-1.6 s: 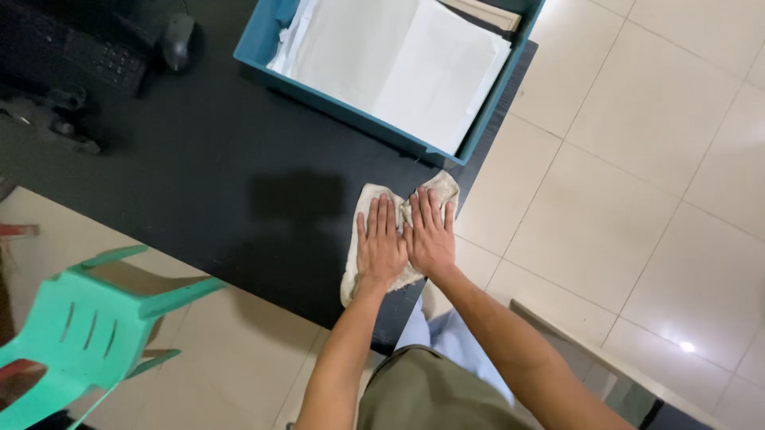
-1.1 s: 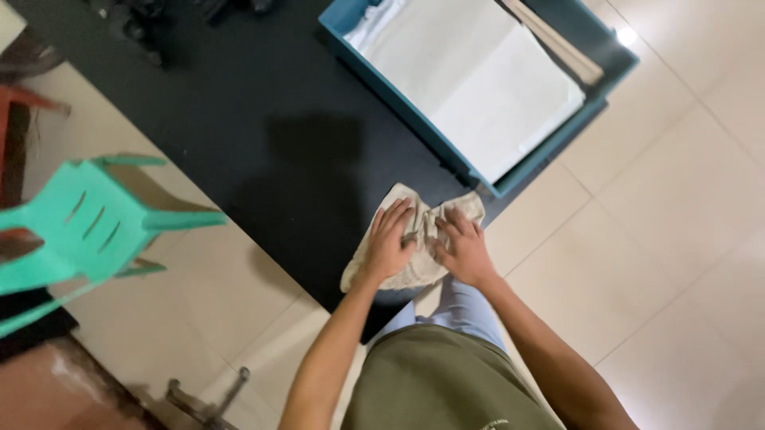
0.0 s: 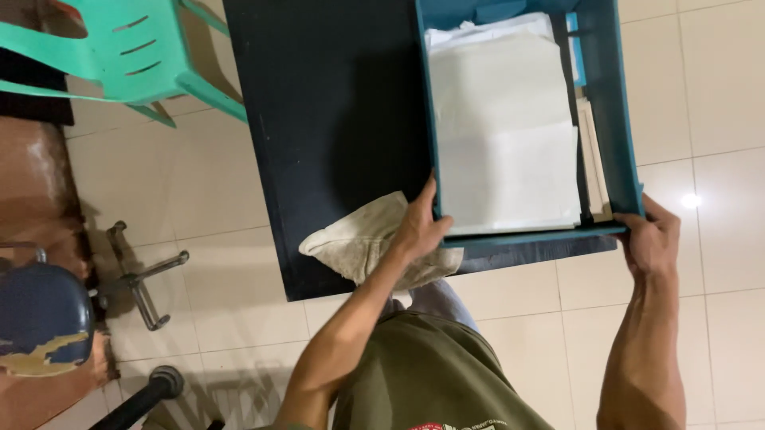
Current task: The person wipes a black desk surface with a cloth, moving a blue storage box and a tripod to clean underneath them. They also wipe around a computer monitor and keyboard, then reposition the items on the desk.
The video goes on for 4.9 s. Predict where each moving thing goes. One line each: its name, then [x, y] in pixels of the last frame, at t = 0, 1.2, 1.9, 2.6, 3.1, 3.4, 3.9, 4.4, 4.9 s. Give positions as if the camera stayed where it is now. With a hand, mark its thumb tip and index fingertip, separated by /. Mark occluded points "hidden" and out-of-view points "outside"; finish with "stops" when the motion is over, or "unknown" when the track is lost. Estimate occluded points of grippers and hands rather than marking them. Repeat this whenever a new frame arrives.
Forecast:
off-white cleaning cloth: [371, 242] [371, 242] [342, 245] [380, 236] [459, 221] [439, 227] [342, 242] [345, 239] [442, 228]
blue storage box with papers: [526, 117] [359, 77] [361, 100] stops
left hand: [447, 216]/[435, 164] [304, 173]/[289, 135] [340, 238]/[326, 211] [372, 229]/[355, 203] [450, 214]/[444, 187] [434, 223]/[425, 193] [337, 234]/[325, 208] [333, 230]/[315, 208] [430, 221]/[414, 193]
right hand: [621, 218]/[614, 195] [437, 211]/[447, 195] [343, 243]/[349, 216] [378, 233]/[375, 205] [457, 214]/[454, 187] [435, 222]/[438, 191] [337, 241]/[335, 211] [342, 237]/[334, 212] [437, 224]/[435, 200]

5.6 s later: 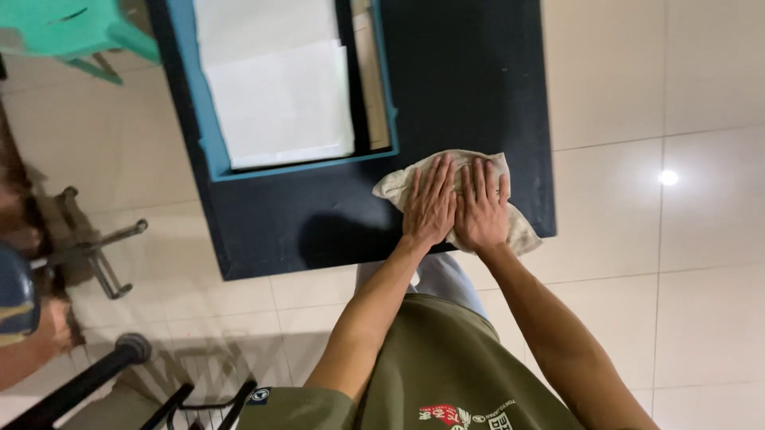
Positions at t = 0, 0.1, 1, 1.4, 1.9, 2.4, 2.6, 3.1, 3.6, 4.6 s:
off-white cleaning cloth: [457, 199] [440, 201] [251, 227] [270, 224] [377, 209] [461, 193] [472, 191] [484, 199] [486, 214] [481, 212]
left hand: [454, 194]/[450, 161] [435, 197]/[431, 165] [240, 226]/[221, 200] [260, 222]/[237, 195] [368, 205]/[355, 172] [446, 201]/[427, 170] [450, 199]/[431, 167] [459, 206]/[460, 188] [473, 203]/[457, 191] [476, 210]/[468, 176]
right hand: [456, 196]/[468, 166] [437, 199]/[447, 167] [238, 226]/[233, 195] [260, 224]/[247, 198] [372, 210]/[368, 183] [471, 199]/[463, 175] [497, 197]/[496, 177] [509, 199]/[503, 176] [505, 192]/[513, 199] [491, 211]/[484, 182]

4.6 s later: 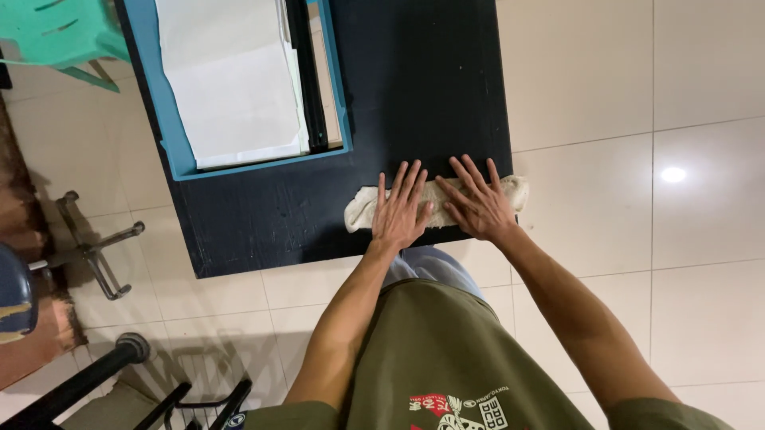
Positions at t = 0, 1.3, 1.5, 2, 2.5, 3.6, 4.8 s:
off-white cleaning cloth: [436, 204] [450, 200] [444, 200] [414, 199] [407, 158] [386, 65] [457, 210]
left hand: [430, 203]/[423, 169] [452, 195]/[446, 180] [448, 187]/[446, 181] [413, 199]/[414, 180] [408, 156]/[404, 134] [390, 67]/[376, 39] [461, 207]/[460, 192]
right hand: [446, 204]/[438, 175] [461, 200]/[464, 188] [452, 186]/[458, 186] [418, 190]/[424, 187] [407, 144]/[414, 141] [378, 42]/[387, 37] [466, 199]/[471, 197]

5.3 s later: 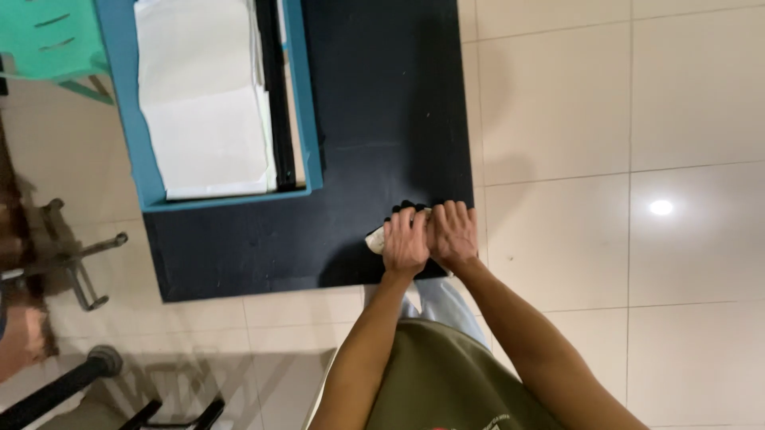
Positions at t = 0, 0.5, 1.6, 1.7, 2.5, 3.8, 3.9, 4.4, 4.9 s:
off-white cleaning cloth: [424, 233] [411, 183] [385, 68] [383, 58] [385, 88] [407, 235] [408, 224] [402, 163] [401, 151]
left hand: [426, 228]/[424, 209] [411, 166]/[410, 157] [386, 57]/[385, 44] [384, 48]/[383, 34] [383, 83]/[382, 60] [408, 229]/[403, 212] [410, 220]/[404, 202] [407, 153]/[390, 141] [399, 139]/[385, 135]
right hand: [431, 219]/[436, 218] [415, 170]/[421, 162] [386, 51]/[392, 43] [384, 38]/[390, 29] [387, 68]/[395, 67] [410, 219]/[413, 208] [411, 208]/[413, 195] [399, 145]/[397, 136] [398, 137]/[392, 127]

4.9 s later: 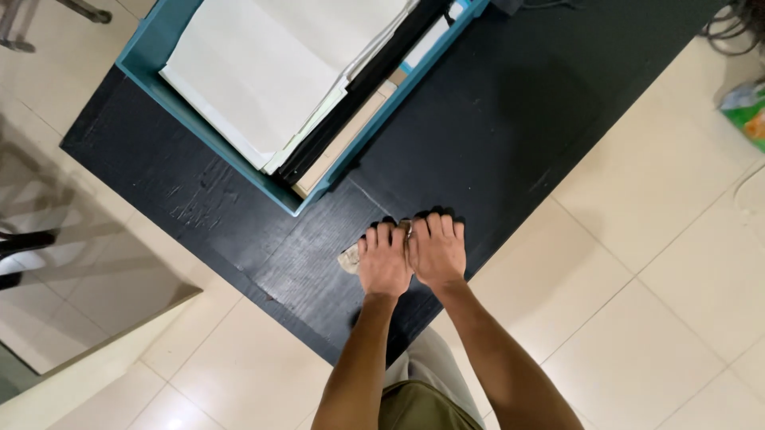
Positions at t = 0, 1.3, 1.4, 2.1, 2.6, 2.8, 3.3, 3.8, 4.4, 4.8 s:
off-white cleaning cloth: [402, 251] [404, 248] [406, 253] [406, 247] [442, 257] [434, 245] [391, 189] [384, 185] [381, 193] [387, 189]
left hand: [410, 241]/[403, 226] [411, 241]/[405, 223] [412, 242]/[404, 230] [410, 239]/[403, 224] [456, 268]/[435, 244] [448, 256]/[425, 231] [394, 190]/[357, 189] [387, 182]/[349, 168] [392, 194]/[348, 187] [393, 190]/[350, 177]
right hand: [410, 237]/[414, 224] [415, 232]/[418, 225] [415, 235]/[416, 226] [409, 232]/[411, 227] [456, 253]/[443, 228] [448, 241]/[433, 216] [406, 179]/[392, 155] [404, 180]/[387, 153] [401, 183]/[385, 154] [419, 198]/[384, 173]

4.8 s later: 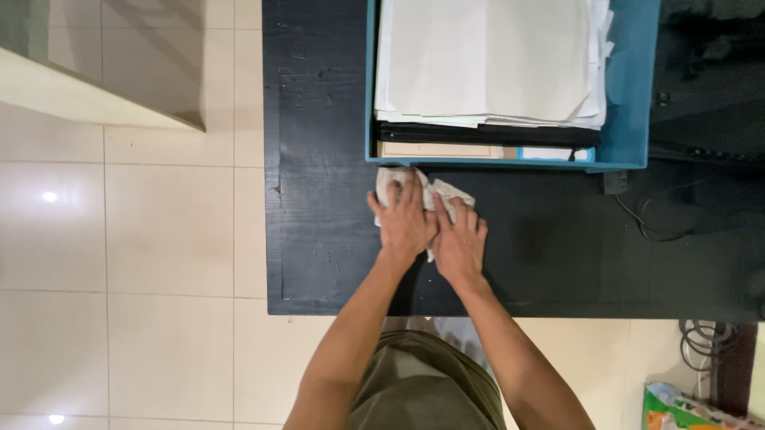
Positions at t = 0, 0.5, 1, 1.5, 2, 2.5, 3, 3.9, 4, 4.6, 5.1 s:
off-white cleaning cloth: [427, 207] [460, 208] [418, 207] [449, 291] [448, 259] [455, 203] [490, 286] [511, 269] [516, 255] [522, 269] [519, 292]
left hand: [430, 212]/[413, 174] [453, 221]/[443, 189] [419, 228]/[420, 198] [449, 302]/[451, 285] [451, 257]/[451, 242] [456, 198]/[452, 181] [490, 311]/[492, 273] [510, 286]/[517, 250] [515, 274]/[523, 236] [521, 291]/[527, 256] [522, 301]/[525, 267]
right hand: [438, 233]/[437, 196] [474, 235]/[476, 197] [433, 229]/[431, 204] [461, 300]/[463, 290] [455, 254]/[463, 248] [465, 214]/[465, 190] [503, 313]/[506, 274] [524, 286]/[533, 251] [528, 270]/[533, 237] [541, 293]/[539, 251] [536, 309]/[537, 266]

